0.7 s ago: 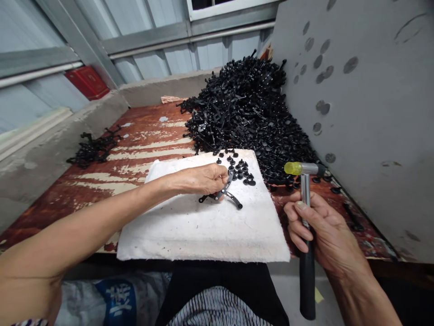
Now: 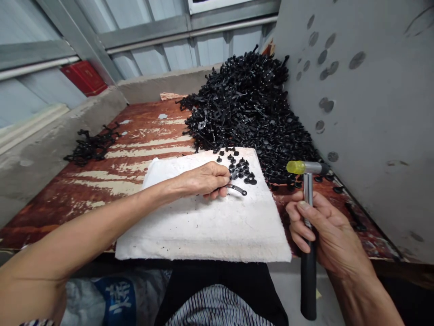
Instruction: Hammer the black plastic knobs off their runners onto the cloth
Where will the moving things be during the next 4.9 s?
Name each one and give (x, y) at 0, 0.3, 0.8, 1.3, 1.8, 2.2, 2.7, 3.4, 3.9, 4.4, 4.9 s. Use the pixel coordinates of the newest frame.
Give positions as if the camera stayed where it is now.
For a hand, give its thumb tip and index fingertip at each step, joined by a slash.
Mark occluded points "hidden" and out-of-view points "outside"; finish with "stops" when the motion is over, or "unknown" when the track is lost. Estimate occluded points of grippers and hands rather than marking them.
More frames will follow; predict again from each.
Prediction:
yellow-tipped mallet with black handle: (309, 231) (308, 230) (308, 230) (307, 229) (306, 228) (287, 208) (276, 204) (297, 215) (286, 231) (285, 229) (285, 227)
black branched plastic runner: (224, 186) (222, 186) (221, 185) (221, 185) (220, 185) (220, 184) (220, 184) (206, 179) (209, 175) stops
left hand: (227, 182)/(226, 190) (227, 182)/(222, 190) (228, 182)/(222, 188) (228, 182)/(222, 189) (225, 183)/(221, 190) (223, 184)/(220, 187) (222, 184)/(218, 188) (223, 174)/(215, 178) (216, 171)/(215, 174) stops
right hand: (294, 201)/(294, 198) (295, 201)/(295, 200) (294, 200)/(296, 199) (295, 202)/(296, 200) (301, 197)/(293, 196) (269, 191)/(254, 161) (266, 186)/(245, 155) (277, 184)/(271, 159) (269, 194)/(266, 176) (269, 194)/(264, 176) (264, 195)/(256, 176)

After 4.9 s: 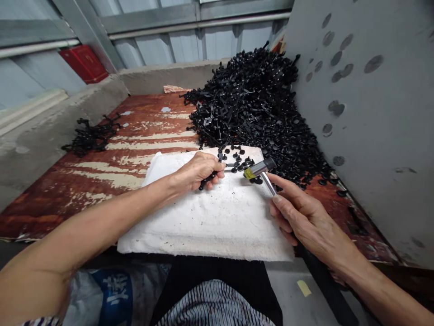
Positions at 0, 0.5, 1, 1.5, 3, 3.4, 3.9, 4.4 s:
yellow-tipped mallet with black handle: (293, 228) (288, 206) (286, 196) (281, 205) (269, 213) (269, 215) (280, 219) (281, 217)
black branched plastic runner: (215, 173) (217, 175) (216, 177) (215, 179) (224, 204) (244, 212) (229, 180) (230, 175)
left hand: (224, 168)/(222, 171) (224, 169)/(222, 170) (223, 169)/(220, 171) (226, 171)/(223, 171) (246, 202)/(239, 206) (249, 208)/(243, 217) (230, 171)/(230, 176) (232, 169)/(232, 173)
right hand: (273, 195)/(264, 175) (265, 177)/(248, 153) (267, 175)/(249, 146) (262, 184)/(242, 158) (243, 184)/(251, 191) (247, 182)/(250, 185) (265, 183)/(269, 185) (266, 185)/(270, 184)

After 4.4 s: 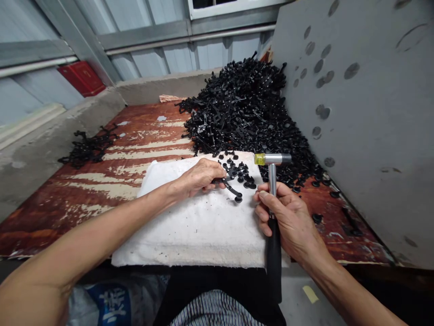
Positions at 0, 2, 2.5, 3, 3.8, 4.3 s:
yellow-tipped mallet with black handle: (273, 222) (285, 198) (283, 203) (274, 204) (260, 206) (268, 214)
black branched plastic runner: (224, 181) (224, 181) (223, 180) (222, 181) (227, 193) (213, 178)
left hand: (226, 175)/(226, 179) (224, 176)/(221, 178) (225, 178)/(219, 179) (224, 179)/(220, 181) (229, 181)/(224, 184) (222, 175)/(218, 175)
right hand: (257, 190)/(262, 189) (269, 180)/(252, 152) (267, 185)/(247, 160) unknown

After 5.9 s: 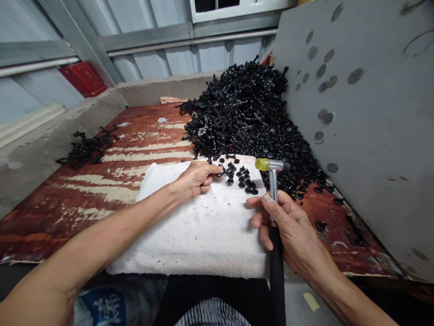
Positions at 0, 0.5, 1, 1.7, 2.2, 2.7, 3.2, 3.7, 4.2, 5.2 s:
yellow-tipped mallet with black handle: (275, 231) (274, 231) (284, 208) (282, 200) (295, 200) (344, 263) (310, 213) (306, 214) (303, 212) (310, 216)
black branched plastic runner: (214, 174) (214, 173) (214, 175) (213, 175) (196, 168) hidden hidden hidden hidden hidden
black branched plastic runner: hidden hidden hidden hidden hidden hidden hidden hidden (179, 133) (241, 205)
black branched plastic runner: hidden hidden hidden hidden hidden hidden hidden hidden (181, 144) (194, 177)
left hand: (222, 169)/(218, 170) (222, 170)/(216, 170) (222, 173)/(214, 169) (222, 173)/(214, 170) (197, 161)/(190, 159) (168, 148)/(168, 146) (201, 146)/(207, 148) (199, 150)/(206, 148) (185, 132)/(186, 131) (225, 208)/(238, 218)
right hand: (261, 192)/(258, 202) (260, 192)/(260, 204) (262, 183)/(248, 162) (263, 181)/(244, 159) (270, 173)/(264, 167) (304, 216)/(305, 223) (297, 172)/(296, 183) (293, 177)/(293, 187) (289, 179)/(290, 189) (285, 182)/(291, 189)

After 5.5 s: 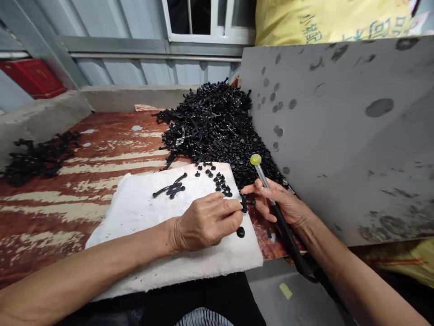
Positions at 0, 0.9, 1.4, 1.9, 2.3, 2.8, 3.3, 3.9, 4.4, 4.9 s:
yellow-tipped mallet with black handle: (275, 208) (251, 233) (260, 226) (263, 225) (265, 225) (265, 226) (265, 225) (264, 211) (270, 212) (271, 209)
black branched plastic runner: (242, 213) (223, 221) (205, 203) (205, 197) stops
left hand: (230, 218)/(242, 224) (216, 219)/(214, 223) (207, 195)/(206, 203) (210, 190)/(205, 197) (210, 189)/(204, 196) (210, 189)/(205, 196) (210, 190)/(205, 197) (208, 190)/(205, 196) stops
right hand: (258, 187)/(260, 188) (220, 214)/(226, 212) (241, 197)/(250, 196) (245, 198)/(251, 197) (246, 200)/(251, 199) (246, 199)/(251, 198) (246, 199)/(251, 199) (246, 196)/(236, 175) (250, 194)/(239, 165) unknown

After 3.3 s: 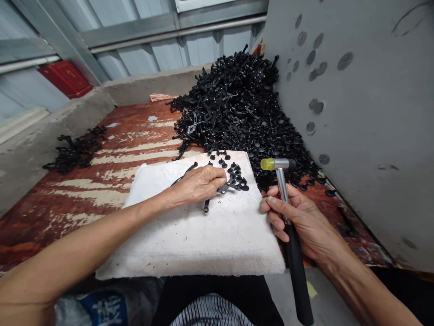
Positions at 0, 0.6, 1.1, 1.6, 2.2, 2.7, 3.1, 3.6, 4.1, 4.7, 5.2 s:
yellow-tipped mallet with black handle: (290, 229) (289, 213) (300, 218) (302, 214) (304, 208) (280, 211) (298, 221) (292, 229) (295, 232) stops
black branched plastic runner: (217, 190) (214, 187) (214, 188) (214, 188) (212, 186) (214, 188) (216, 192) (219, 199) (225, 200) stops
left hand: (222, 182)/(216, 190) (220, 183)/(216, 189) (220, 183)/(216, 190) (218, 184)/(215, 189) (217, 183)/(213, 187) (217, 184)/(213, 190) (219, 187)/(219, 191) (230, 188)/(226, 193) (233, 188)/(231, 195) stops
right hand: (265, 195)/(273, 195) (266, 192)/(253, 166) (271, 191)/(256, 154) unknown

